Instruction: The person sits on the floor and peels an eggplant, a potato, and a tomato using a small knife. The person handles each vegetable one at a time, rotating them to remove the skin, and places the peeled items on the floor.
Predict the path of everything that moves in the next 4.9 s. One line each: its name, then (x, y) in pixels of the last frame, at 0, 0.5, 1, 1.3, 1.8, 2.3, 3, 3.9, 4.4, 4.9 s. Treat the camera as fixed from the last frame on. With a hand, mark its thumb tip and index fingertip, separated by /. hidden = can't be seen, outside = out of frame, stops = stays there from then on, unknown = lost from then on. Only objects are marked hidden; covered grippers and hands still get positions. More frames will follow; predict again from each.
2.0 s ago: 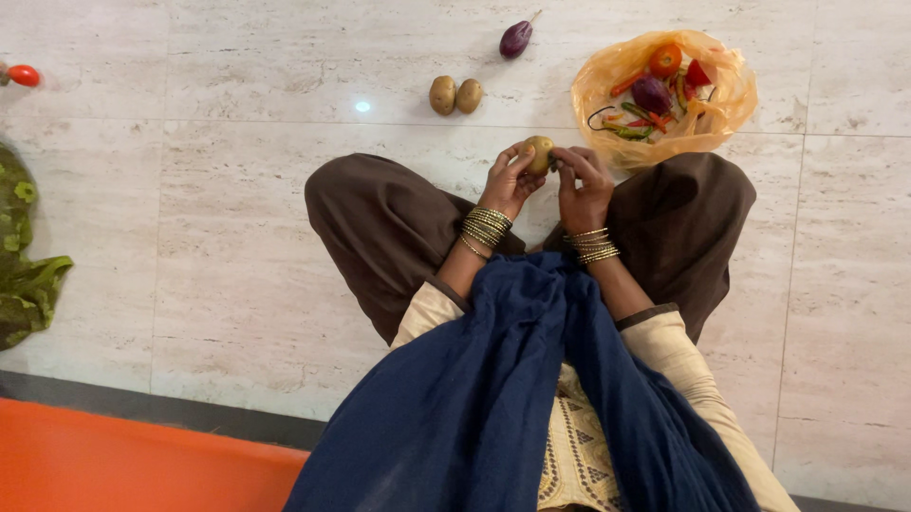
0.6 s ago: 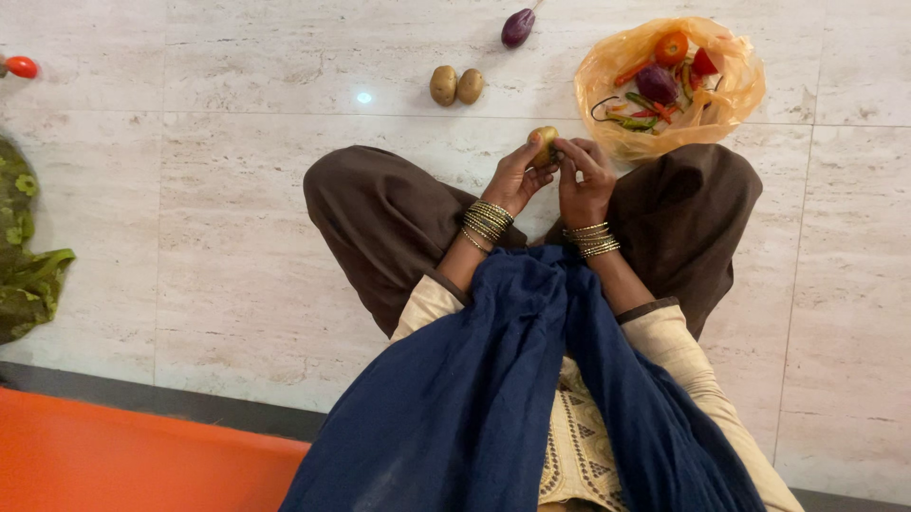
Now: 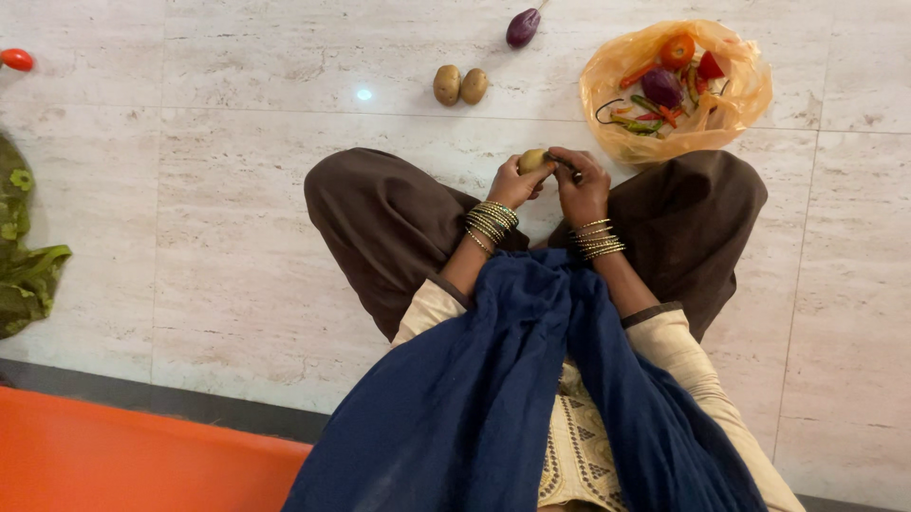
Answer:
round yellow-brown potato: (532, 162) (479, 108) (469, 123) (460, 121) (444, 117) stops
small purple eggplant: (662, 88) (662, 88) (662, 88) (662, 88) (654, 84) (647, 81) (532, 166) (542, 181) (526, 183) (522, 186)
small dark scraping tool: (559, 164) (521, 162) (502, 168) (553, 118) (713, 91) (713, 94) (565, 159) (564, 173) (544, 186) (538, 189)
left hand: (551, 164)/(539, 159) (490, 128)/(469, 108) (472, 117)/(457, 95) (476, 87)/(457, 68) (664, 95)/(687, 64) (626, 110)/(627, 85) (531, 161)/(537, 141) (529, 161)/(548, 153) (526, 145)/(536, 156) (527, 145)/(533, 160)
right hand: (560, 165)/(555, 148) (516, 163)/(511, 149) (504, 166)/(493, 156) (553, 121)/(551, 108) (719, 95)/(732, 80) (716, 94)/(728, 80) (574, 161)/(574, 146) (571, 168)/(563, 153) (549, 179)/(539, 168) (544, 181)/(532, 170)

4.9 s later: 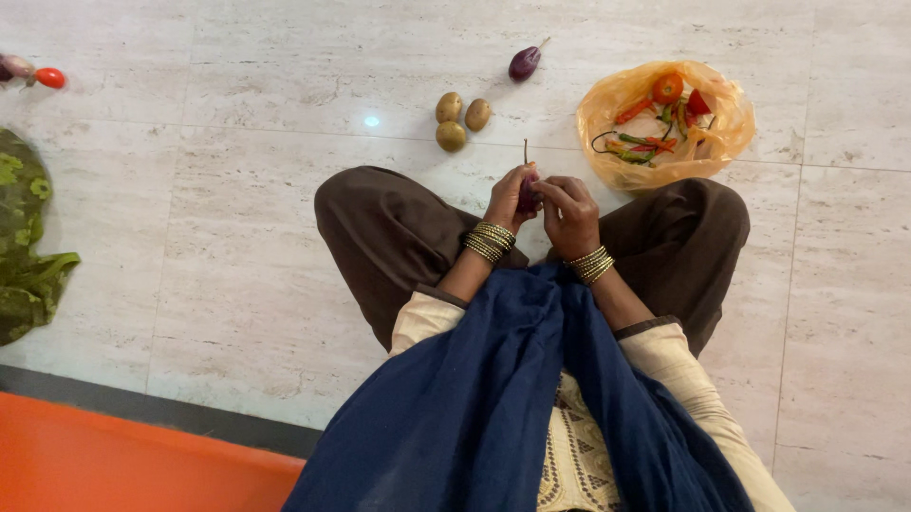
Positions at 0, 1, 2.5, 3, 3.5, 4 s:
small purple eggplant: (528, 193) (530, 183) (546, 182) (547, 184) (536, 174) (546, 180)
small dark scraping tool: (542, 201) (547, 195) (559, 185) (561, 186) (541, 198) (560, 181)
right hand: (547, 194)/(537, 183) (551, 193)/(539, 179) (566, 186)/(557, 173) (570, 182)/(561, 171) (550, 198)/(538, 184) (569, 179)/(563, 168)

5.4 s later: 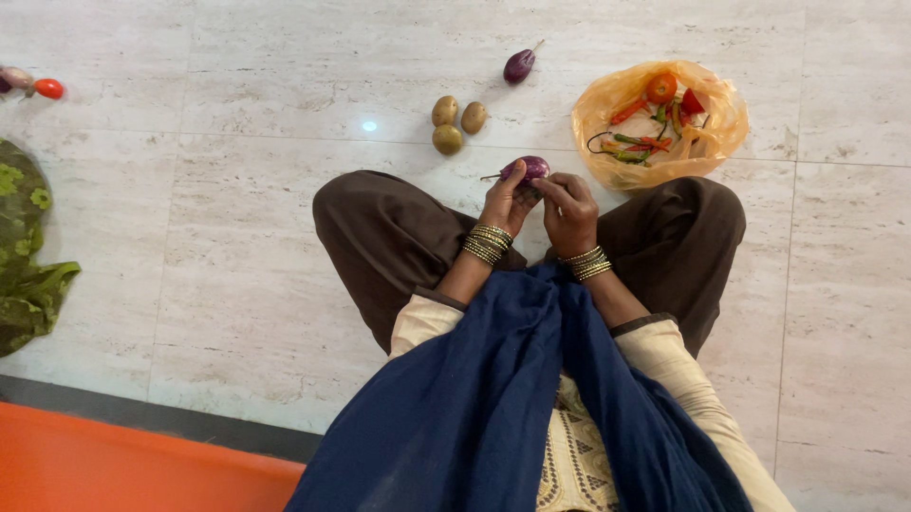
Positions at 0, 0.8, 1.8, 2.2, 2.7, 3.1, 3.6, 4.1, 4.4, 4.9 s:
small purple eggplant: (530, 172) (537, 170) (546, 182) (536, 173) (546, 180) (531, 166) (541, 174) (546, 176) (536, 171) (541, 178)
small dark scraping tool: (537, 191) (555, 182) (563, 179) (549, 187) (564, 178) (533, 194) (555, 181) (563, 178) (546, 188) (554, 183)
left hand: (519, 163)/(531, 165) (527, 166)/(534, 165) (538, 175)/(547, 169) (523, 166)/(534, 165) (539, 172)/(551, 170) (518, 162)/(529, 163) (533, 169)/(541, 167) (537, 170)/(546, 172) (527, 166)/(535, 168) (531, 168)/(542, 173)
right hand: (547, 189)/(538, 178) (563, 181)/(556, 170) (570, 175)/(563, 164) (554, 185)/(548, 174) (572, 174)/(566, 163) (546, 192)/(533, 181) (563, 180)/(555, 167) (572, 175)/(566, 161) (553, 187)/(545, 175) (562, 182)/(555, 171)

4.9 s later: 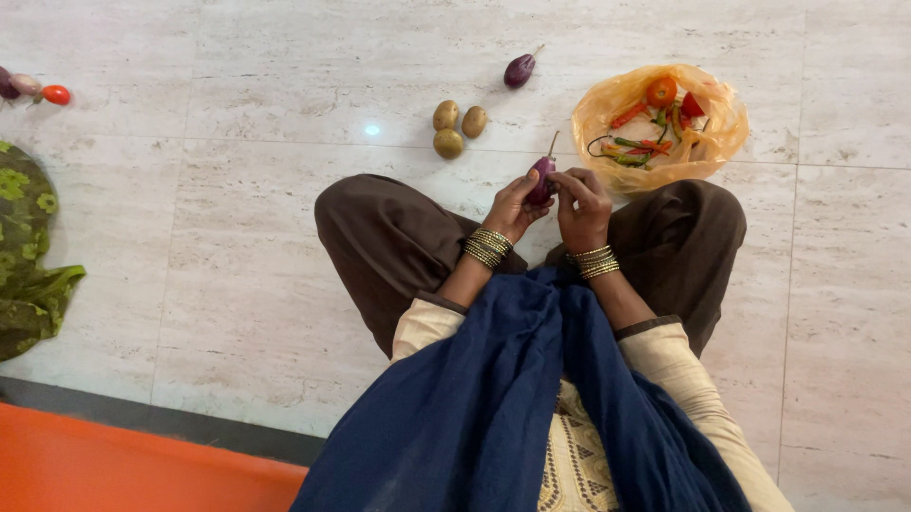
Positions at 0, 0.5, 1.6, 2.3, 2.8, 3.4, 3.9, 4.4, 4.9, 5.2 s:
small dark scraping tool: (554, 186) (564, 179) (552, 187) (553, 186) (533, 196) (552, 183) (562, 179) (559, 186) (534, 201) (557, 184)
right hand: (561, 185)/(554, 174) (573, 178)/(565, 166) (559, 190)/(550, 177) (563, 185)/(553, 173) (548, 197)/(534, 185) (561, 183)/(552, 171) (569, 179)/(560, 166) (567, 185)/(559, 173) (547, 201)/(534, 189) (566, 184)/(560, 173)

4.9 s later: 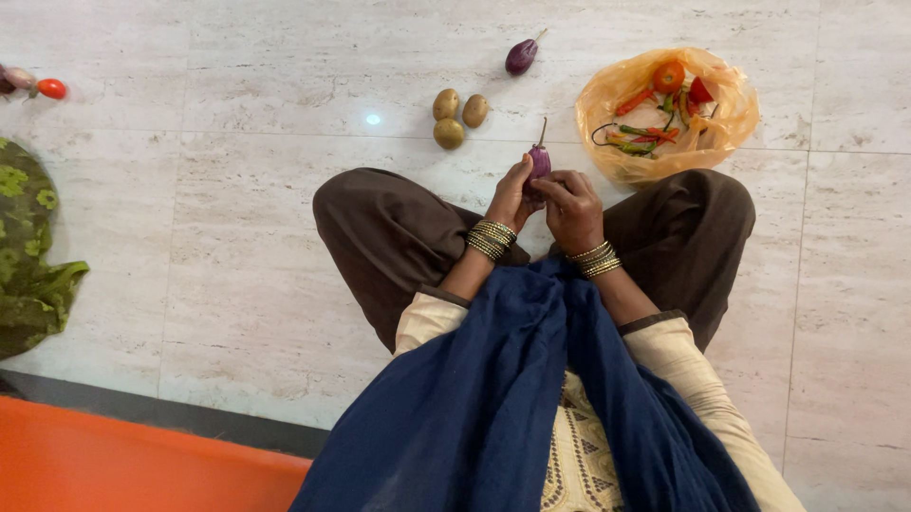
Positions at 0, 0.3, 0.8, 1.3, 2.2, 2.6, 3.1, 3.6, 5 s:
small dark scraping tool: (537, 193) (560, 176) (539, 193) (557, 177) (535, 192) (563, 175) (542, 190) (553, 182) (550, 179)
left hand: (525, 156)/(539, 163) (541, 167)/(551, 170) (525, 153)/(534, 164) (532, 165)/(545, 156) (526, 160)/(534, 159) (543, 166)/(546, 164) (530, 160)/(536, 161) (532, 163)/(540, 161) (520, 153)/(532, 160)
right hand: (550, 194)/(537, 181) (570, 176)/(563, 164) (549, 192)/(537, 181) (567, 179)/(557, 164) (550, 193)/(535, 181) (573, 171)/(565, 161) (554, 189)/(541, 177) (562, 181)/(552, 170) (557, 179)/(553, 169)

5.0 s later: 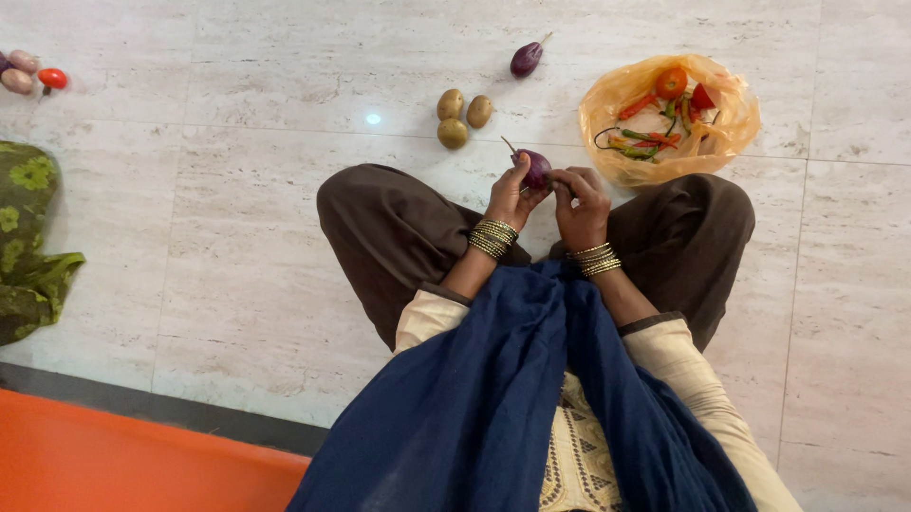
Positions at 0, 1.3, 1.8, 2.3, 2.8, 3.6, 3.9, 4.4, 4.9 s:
small dark scraping tool: (552, 182) (534, 190) (562, 174) (553, 179) (539, 182) (560, 173) (558, 174) (563, 169) (555, 171)
left hand: (521, 157)/(533, 164) (529, 158)/(537, 159) (540, 165)/(549, 161) (528, 158)/(542, 164) (527, 155)/(544, 158) (534, 160)/(547, 160) (533, 161)/(542, 159) (538, 160)/(552, 158) (535, 160)/(539, 159)
right hand: (559, 183)/(555, 172) (551, 193)/(536, 179) (568, 173)/(559, 161) (560, 177)/(552, 166) (555, 182)/(543, 169) (568, 173)/(559, 160) (566, 175)/(557, 161) (574, 168)/(564, 155) (566, 173)/(555, 159)

